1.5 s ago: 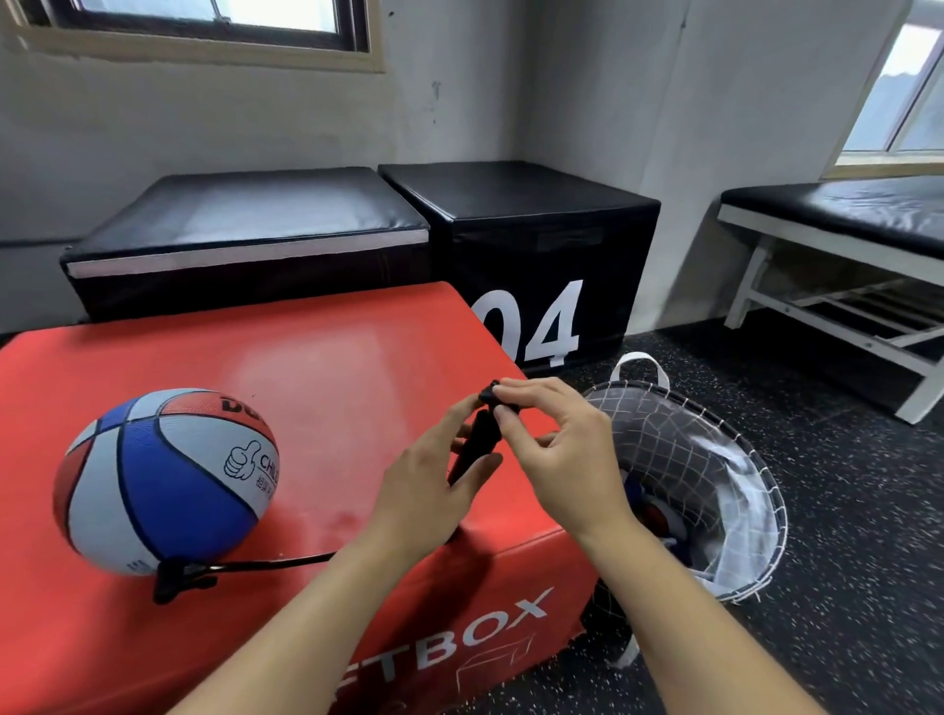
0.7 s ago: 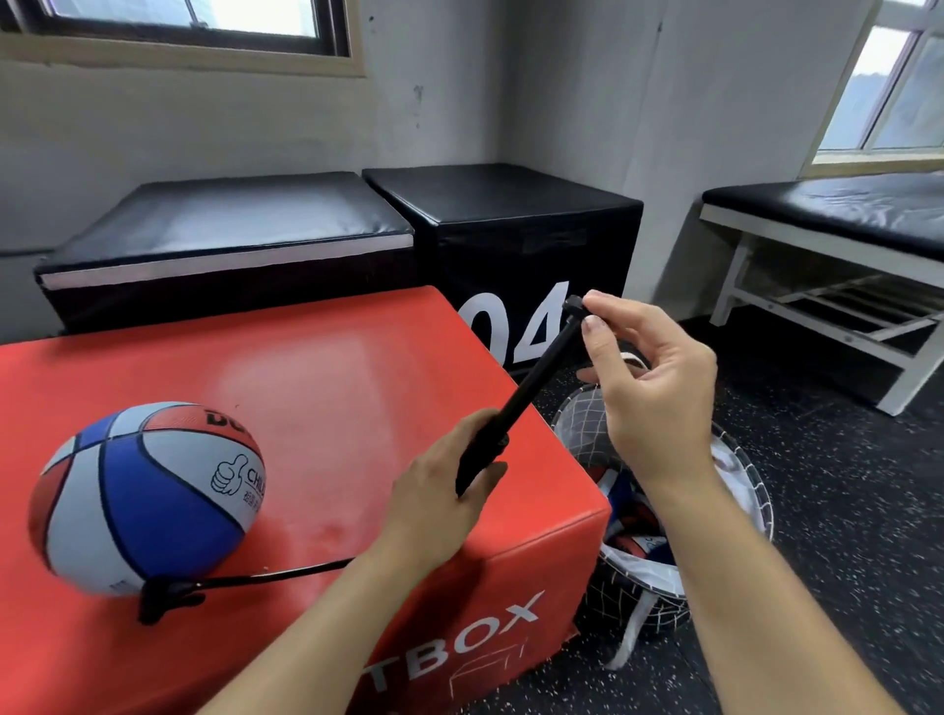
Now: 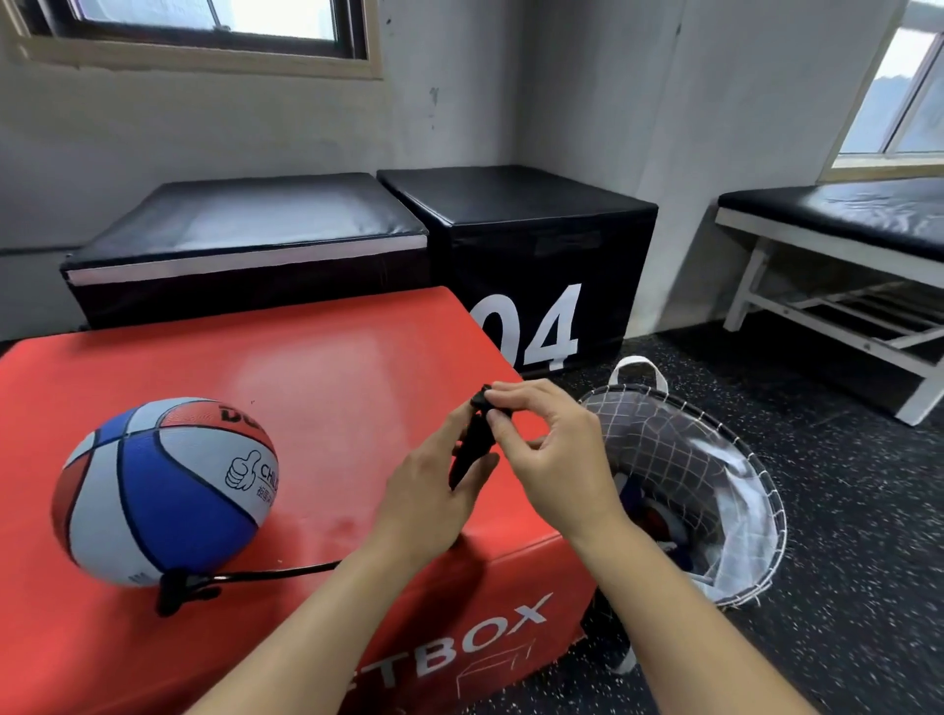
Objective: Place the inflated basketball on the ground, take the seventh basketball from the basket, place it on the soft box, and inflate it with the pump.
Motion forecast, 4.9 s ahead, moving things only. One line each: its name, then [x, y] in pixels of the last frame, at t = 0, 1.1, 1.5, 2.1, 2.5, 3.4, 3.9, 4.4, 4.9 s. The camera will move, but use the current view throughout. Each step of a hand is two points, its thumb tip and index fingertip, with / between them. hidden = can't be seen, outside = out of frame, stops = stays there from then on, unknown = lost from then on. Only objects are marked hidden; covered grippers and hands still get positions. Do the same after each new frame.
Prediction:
black hand pump with hose: [470, 451] [477, 458] [473, 456] [463, 443] [464, 441] [427, 454] stops
red, white and blue basketball: [167, 491] [167, 491] [167, 491] [167, 491] [167, 491] [149, 478] [181, 474] stops
left hand: [495, 454]/[486, 392] [502, 470]/[480, 395] [473, 484]/[471, 412] [453, 476]/[440, 416] [314, 471]/[290, 399] [80, 502]/[30, 444] [158, 509]/[114, 427] [175, 499]/[138, 424] [145, 503]/[111, 426]
right hand: [498, 412]/[487, 397] [539, 378]/[529, 361] [512, 405]/[503, 383] [470, 437]/[498, 355] [451, 459]/[467, 396] [204, 480]/[219, 411] [178, 431]/[207, 402] [185, 444]/[184, 436] [211, 399]/[200, 381]

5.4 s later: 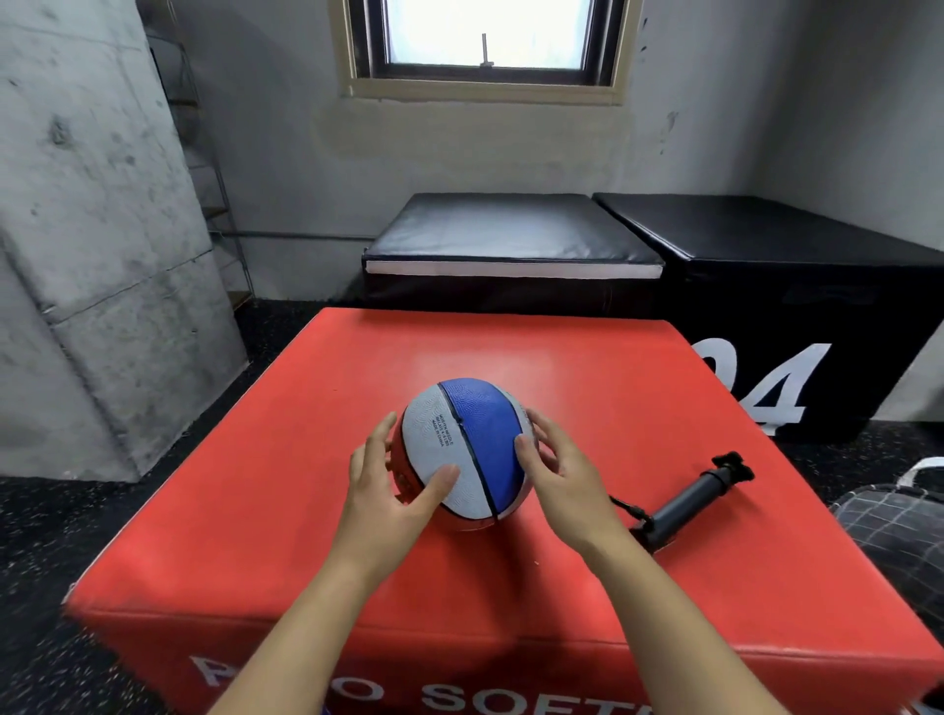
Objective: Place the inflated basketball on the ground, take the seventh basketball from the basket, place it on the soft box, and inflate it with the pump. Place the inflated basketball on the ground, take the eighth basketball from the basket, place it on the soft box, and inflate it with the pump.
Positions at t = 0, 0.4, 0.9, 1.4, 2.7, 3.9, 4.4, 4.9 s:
red, white and blue basketball: [463, 451] [395, 484] outside outside outside hidden hidden hidden
left hand: [454, 474]/[397, 409] [252, 527]/[258, 425] outside outside outside outside outside outside
right hand: [514, 437]/[513, 407] [516, 479]/[506, 406] outside/[358, 682] outside outside outside outside outside/[928, 683]

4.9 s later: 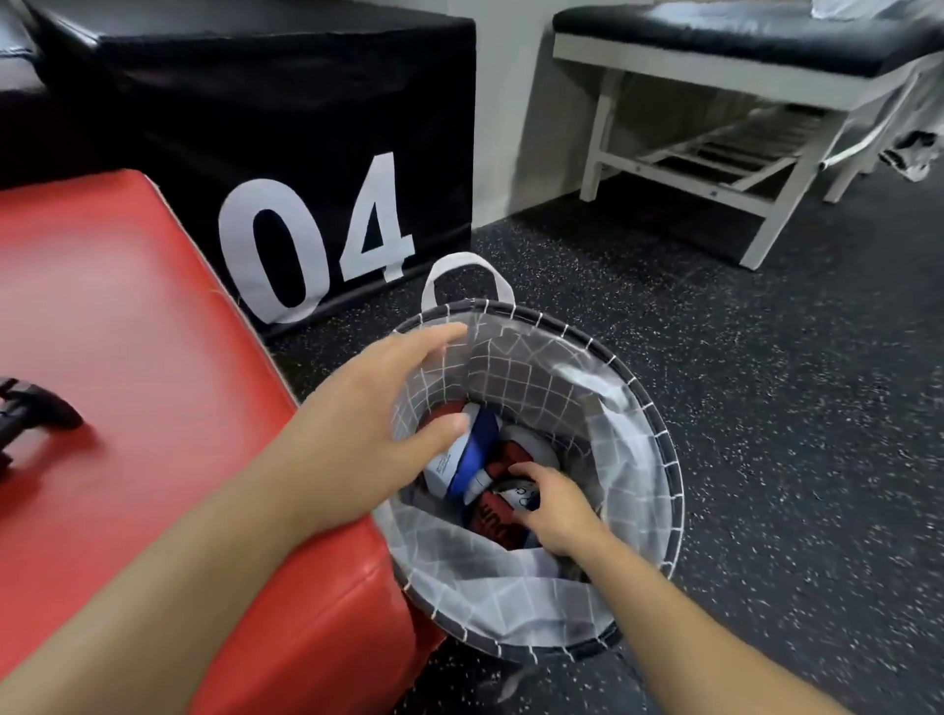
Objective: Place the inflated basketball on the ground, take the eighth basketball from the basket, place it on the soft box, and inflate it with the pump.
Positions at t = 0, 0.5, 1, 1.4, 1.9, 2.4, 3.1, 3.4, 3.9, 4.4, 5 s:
black hand pump with hose: [15, 417] [15, 417] [15, 417] [15, 417] [15, 417] [15, 417] [15, 417] [15, 417] [15, 417] [15, 417] [40, 472]
red, white and blue basketball: [504, 513] [503, 514] [541, 304] hidden hidden hidden hidden hidden hidden hidden hidden
left hand: [463, 420]/[465, 320] [461, 413]/[457, 314] [419, 409]/[401, 294] unknown
right hand: [512, 511]/[509, 468] [544, 499]/[512, 476] [637, 284]/[632, 265] unknown

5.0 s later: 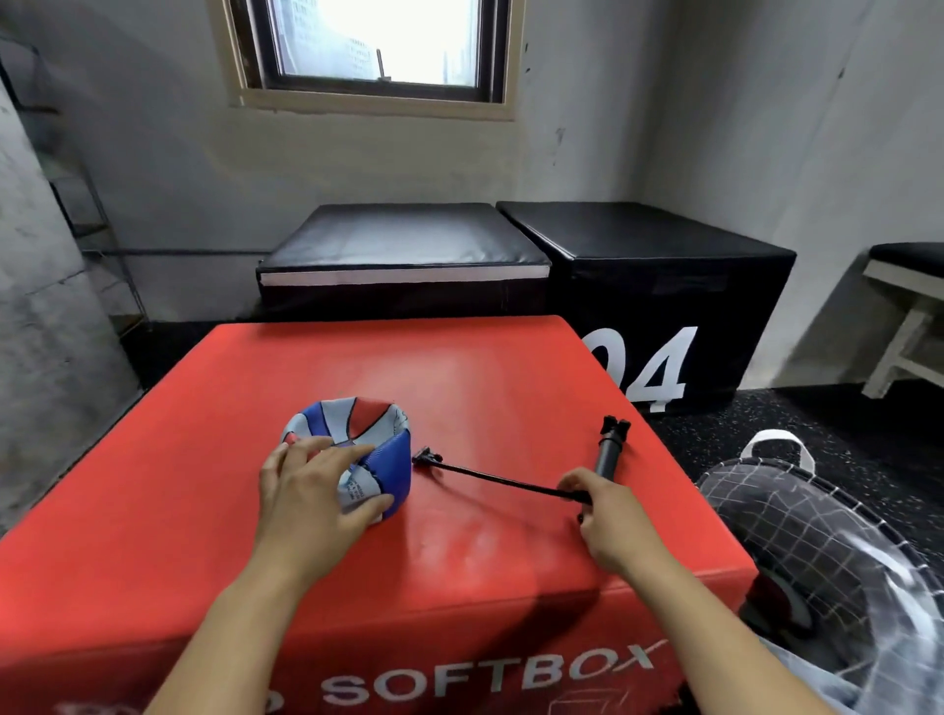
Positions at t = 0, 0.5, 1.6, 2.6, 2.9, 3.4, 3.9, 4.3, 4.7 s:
black hand pump with hose: [605, 466] [609, 480] [609, 480] [609, 480] [609, 480] [620, 520] [571, 528] [607, 532] [625, 500]
red, white and blue basketball: [351, 457] [351, 458] [349, 454] [348, 453] [391, 425] [428, 404] [422, 409] stops
left hand: [388, 502]/[370, 454] [385, 501]/[372, 461] [399, 475]/[378, 444] [393, 469]/[384, 456] [427, 437]/[411, 416] [426, 473]/[430, 416] [566, 493]/[563, 438] [598, 537]/[608, 504] [650, 508]/[657, 467]
right hand: [597, 524]/[559, 497] [459, 486]/[457, 451] [414, 442]/[406, 420] [405, 462]/[391, 449] [438, 435]/[446, 409] [628, 476]/[638, 448] [615, 519]/[587, 493] [664, 518]/[664, 494] [673, 491]/[674, 442]

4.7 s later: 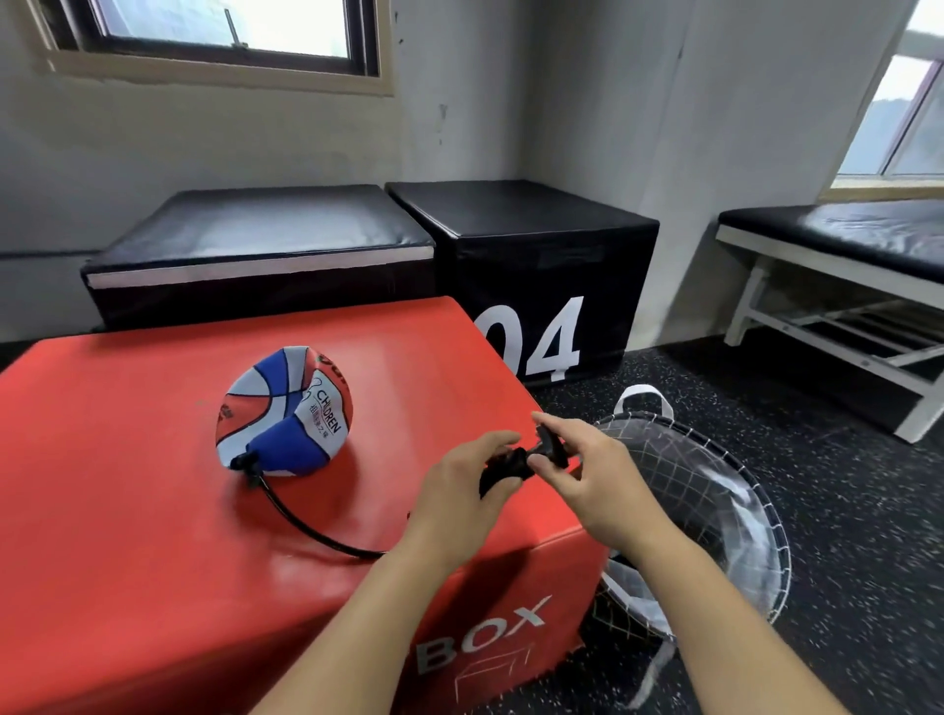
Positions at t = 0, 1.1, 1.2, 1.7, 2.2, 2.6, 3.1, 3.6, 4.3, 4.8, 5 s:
black hand pump with hose: [496, 473] [442, 473] [440, 469] [456, 469] [440, 473] [431, 470] [451, 467] [441, 470] [455, 469] [463, 473] [448, 474]
left hand: [512, 478]/[516, 437] [464, 477]/[472, 439] [463, 473]/[468, 434] [473, 479]/[482, 437] [472, 483]/[472, 424] [460, 473]/[459, 416] [465, 476]/[479, 432] [467, 480]/[470, 417] [465, 482]/[482, 430] [475, 487]/[493, 442] [469, 484]/[473, 416]
right hand: [529, 459]/[529, 411] [501, 394]/[491, 364] [485, 410]/[476, 383] [498, 416]/[503, 379] [523, 374]/[525, 341] [460, 439]/[457, 409] [493, 417]/[492, 385] [533, 358]/[532, 328] [488, 452]/[487, 414] [582, 366]/[585, 333] [524, 380]/[526, 351]

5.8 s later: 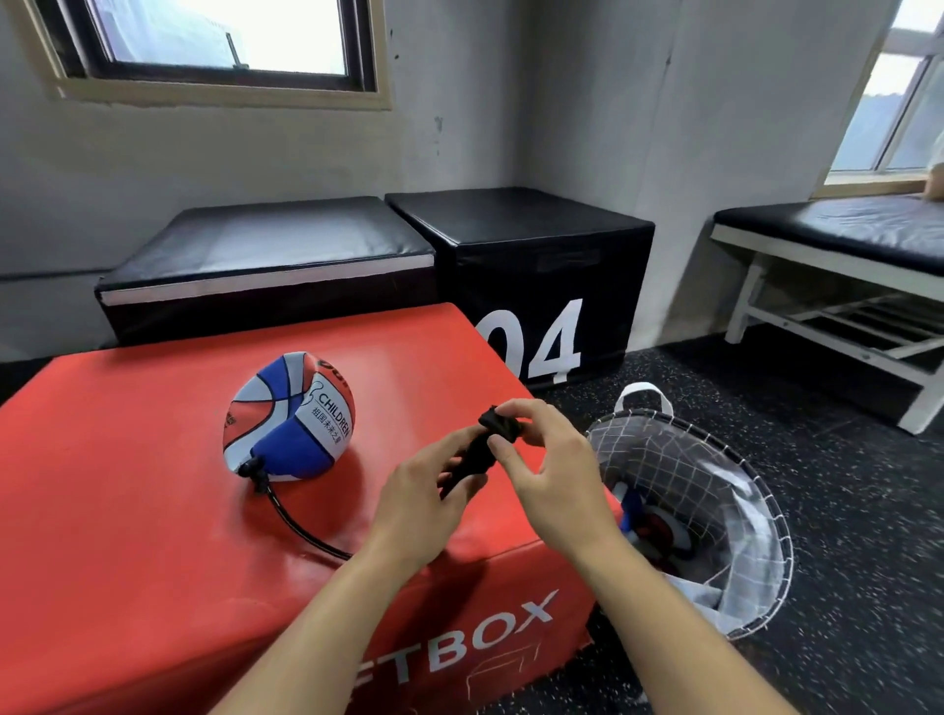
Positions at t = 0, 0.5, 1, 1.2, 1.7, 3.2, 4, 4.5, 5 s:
black hand pump with hose: [466, 464] [463, 465] [448, 466] [447, 464] [464, 467] [457, 461] [467, 467] [460, 467] [473, 471]
left hand: [474, 478]/[489, 427] [473, 480]/[487, 434] [468, 474]/[466, 412] [466, 474]/[466, 412] [473, 480]/[483, 433] [467, 476]/[478, 426] [484, 482]/[482, 412] [479, 476]/[482, 415] [478, 484]/[497, 439]
right hand: [496, 437]/[496, 413] [567, 349]/[562, 326] [497, 395]/[489, 376] [478, 428]/[471, 408] [510, 412]/[505, 386] [485, 435]/[479, 408] [540, 387]/[541, 361] [484, 444]/[488, 416] [555, 383]/[562, 359]

